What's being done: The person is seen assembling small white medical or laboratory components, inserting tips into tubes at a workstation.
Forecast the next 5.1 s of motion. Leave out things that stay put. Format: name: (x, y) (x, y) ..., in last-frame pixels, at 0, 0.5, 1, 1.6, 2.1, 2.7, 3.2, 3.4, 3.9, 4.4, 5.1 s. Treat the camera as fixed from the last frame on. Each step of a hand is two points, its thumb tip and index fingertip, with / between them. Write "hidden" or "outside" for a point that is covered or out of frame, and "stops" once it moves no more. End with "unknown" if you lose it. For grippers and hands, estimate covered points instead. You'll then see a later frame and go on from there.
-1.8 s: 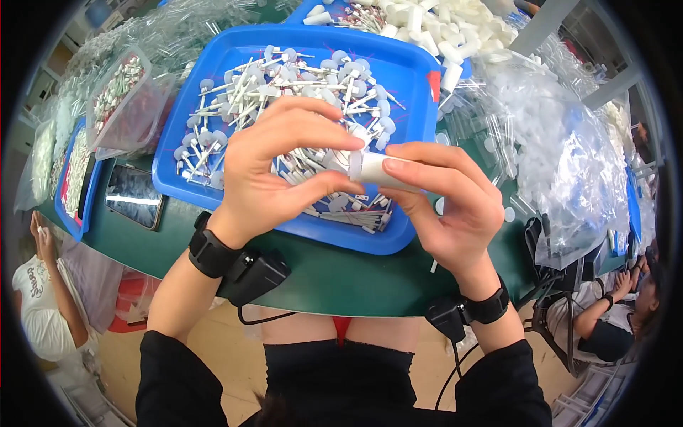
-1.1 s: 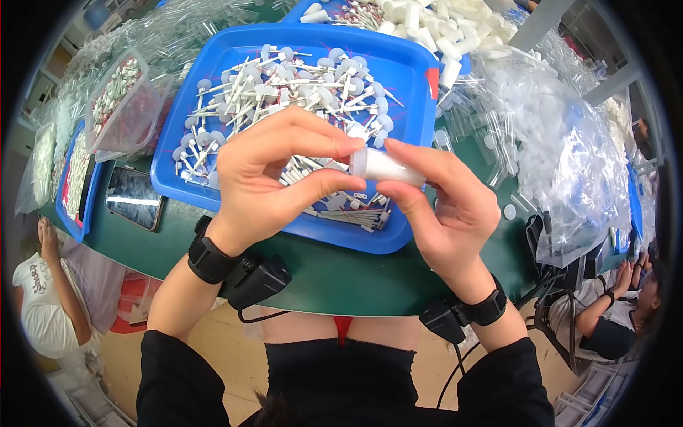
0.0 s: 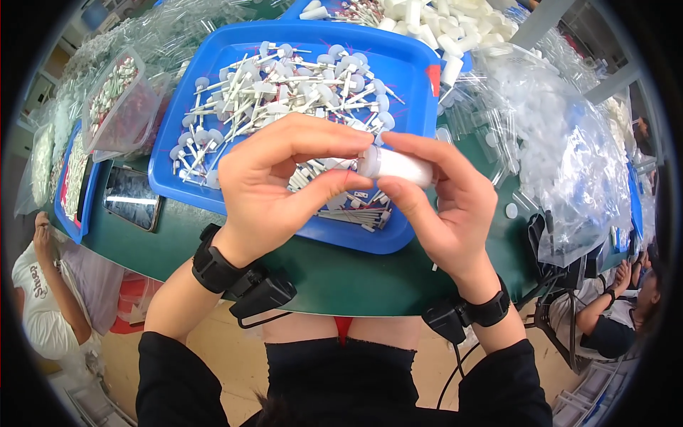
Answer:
capped clear tube with white insert: (395, 167) (443, 176) (463, 179) (439, 186) (431, 189) (452, 194) (379, 192) (382, 203) (389, 204) (393, 197) (394, 166)
left hand: (353, 177)/(357, 145) (350, 153)/(356, 102) (338, 146)/(354, 117) (340, 150)/(358, 123) (343, 151)/(361, 124) (346, 154)/(363, 126) (372, 193)/(383, 161) (372, 206)/(389, 178) (373, 207)/(388, 173) (372, 196)/(381, 176) (351, 177)/(385, 148)
right hand: (384, 184)/(393, 140) (458, 129)/(440, 200) (481, 146)/(473, 205) (479, 119)/(442, 211) (488, 122)/(433, 215) (458, 144)/(453, 222) (388, 215)/(344, 157) (422, 146)/(346, 188) (404, 156)/(366, 224) (411, 142)/(377, 210) (399, 165)/(394, 152)

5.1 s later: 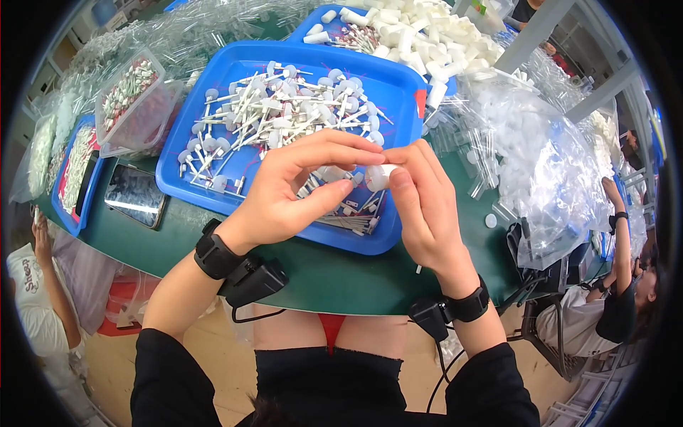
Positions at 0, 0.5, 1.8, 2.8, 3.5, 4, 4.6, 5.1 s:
capped clear tube with white insert: (382, 177) (403, 159) (366, 212) stops
gray cap with white stem: hidden hidden (286, 84) (317, 110) (339, 135) (349, 160) (319, 157) (312, 139)
white foam cylinder: hidden hidden hidden (447, 83) (402, 150) (384, 162) (350, 157) (342, 138)
left hand: (346, 185)/(375, 161) (287, 115)/(291, 101) (286, 99)/(290, 83) (308, 121)/(317, 99) (326, 146)/(338, 120) (338, 167)/(350, 154) (334, 171)/(345, 140) (334, 156)/(336, 126)
right hand: (387, 175)/(382, 165) (388, 172)/(402, 166) (477, 144)/(485, 135) (440, 100)/(451, 97) (405, 168)/(413, 143) (393, 175)/(398, 153) (430, 178)/(460, 117) (593, 348)/(612, 320)

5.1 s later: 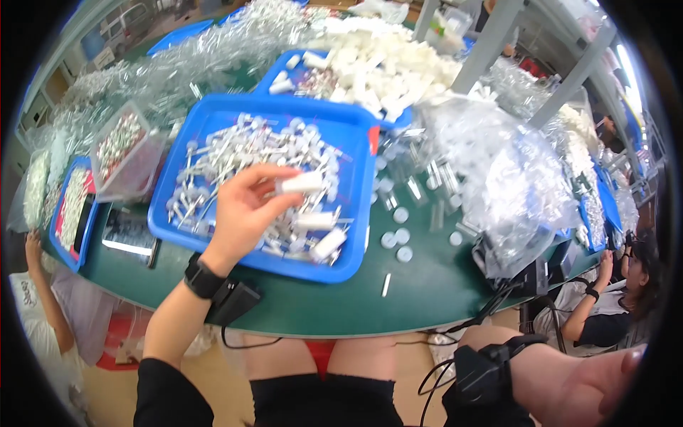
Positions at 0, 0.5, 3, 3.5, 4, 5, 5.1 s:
white foam cylinder: (305, 184) (314, 184) (436, 294) (445, 324) (442, 345) (420, 326) (413, 280)
left hand: (300, 200)/(300, 174) (300, 202)/(303, 174) (268, 180)/(273, 127) (259, 214)/(258, 141) (257, 284)/(242, 223) (196, 274)/(168, 182) (163, 246)/(144, 142)
right hand: (576, 338)/(592, 309) (572, 297)/(571, 270) unknown

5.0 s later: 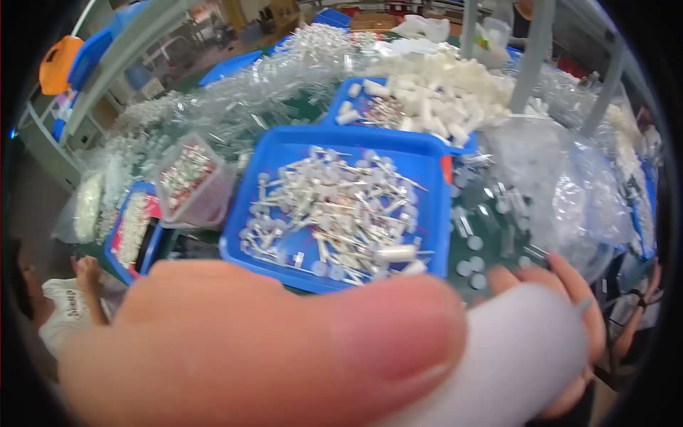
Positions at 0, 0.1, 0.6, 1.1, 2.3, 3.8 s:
gray cap with white stem: hidden hidden hidden hidden (308, 361) (369, 215)
white foam cylinder: (512, 358) (511, 320) (440, 296) (491, 287) (393, 335) (392, 215)
left hand: (300, 318)/(282, 241) (264, 292)/(247, 199) (277, 265)/(242, 176) (240, 274)/(204, 175) (362, 377)/(379, 291) (368, 226)/(372, 208)
right hand: (474, 321)/(505, 317) (518, 359)/(531, 343) (546, 246)/(553, 242) (523, 231)/(530, 226) (472, 223)/(486, 214) (415, 230)/(412, 207)

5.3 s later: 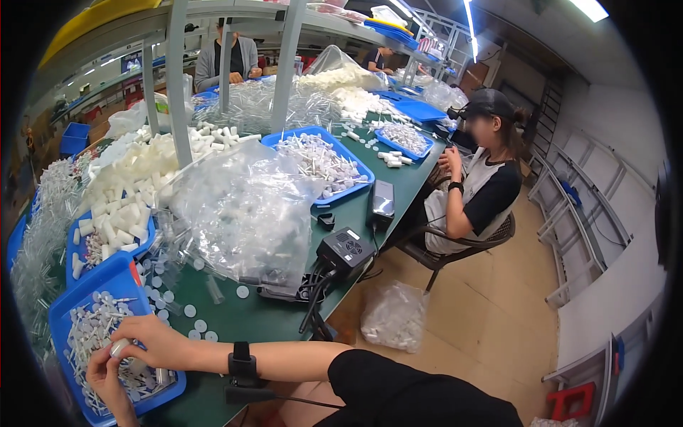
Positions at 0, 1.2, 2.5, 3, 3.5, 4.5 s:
gray cap with white stem: hidden (115, 362) (129, 311) (128, 332) (121, 331) (119, 353)
white foam cylinder: (120, 347) (124, 357) (140, 320) (140, 341) (134, 342) (129, 340)
clear plastic tube: (121, 347) (127, 355) (143, 321) (143, 342) (137, 343) (133, 336)
right hand: (129, 356)/(118, 341) (137, 353)/(112, 345) (129, 290)/(147, 323) (124, 304)/(143, 344) (125, 304)/(136, 343) (134, 352)/(120, 330)

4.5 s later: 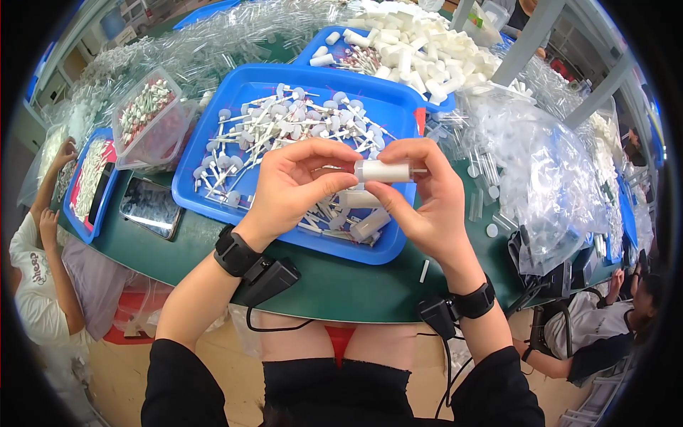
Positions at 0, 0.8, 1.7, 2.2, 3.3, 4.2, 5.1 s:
gray cap with white stem: (360, 171) (330, 162) (318, 184) (318, 184) (318, 184) hidden hidden
white foam cylinder: (387, 172) (352, 163) (337, 174) stops
clear plastic tube: (394, 172) (355, 163) (339, 173) stops
gray cap with white stem: hidden hidden (338, 103) (317, 75) (345, 130) (358, 131) (362, 134)
white foam cylinder: hidden hidden hidden hidden hidden (447, 137) (428, 148)
left hand: (349, 180)/(355, 157) (333, 167)/(328, 153) (335, 110)/(333, 106) (335, 88)/(323, 57) (331, 131)/(346, 108) (333, 126)/(348, 113) (342, 131)/(356, 117)
right hand: (375, 187)/(388, 154) (427, 134)/(427, 126) (467, 141)/(459, 137) (430, 168)/(434, 151) (427, 83)/(417, 70) (432, 136)/(424, 113) (415, 158)/(417, 137)

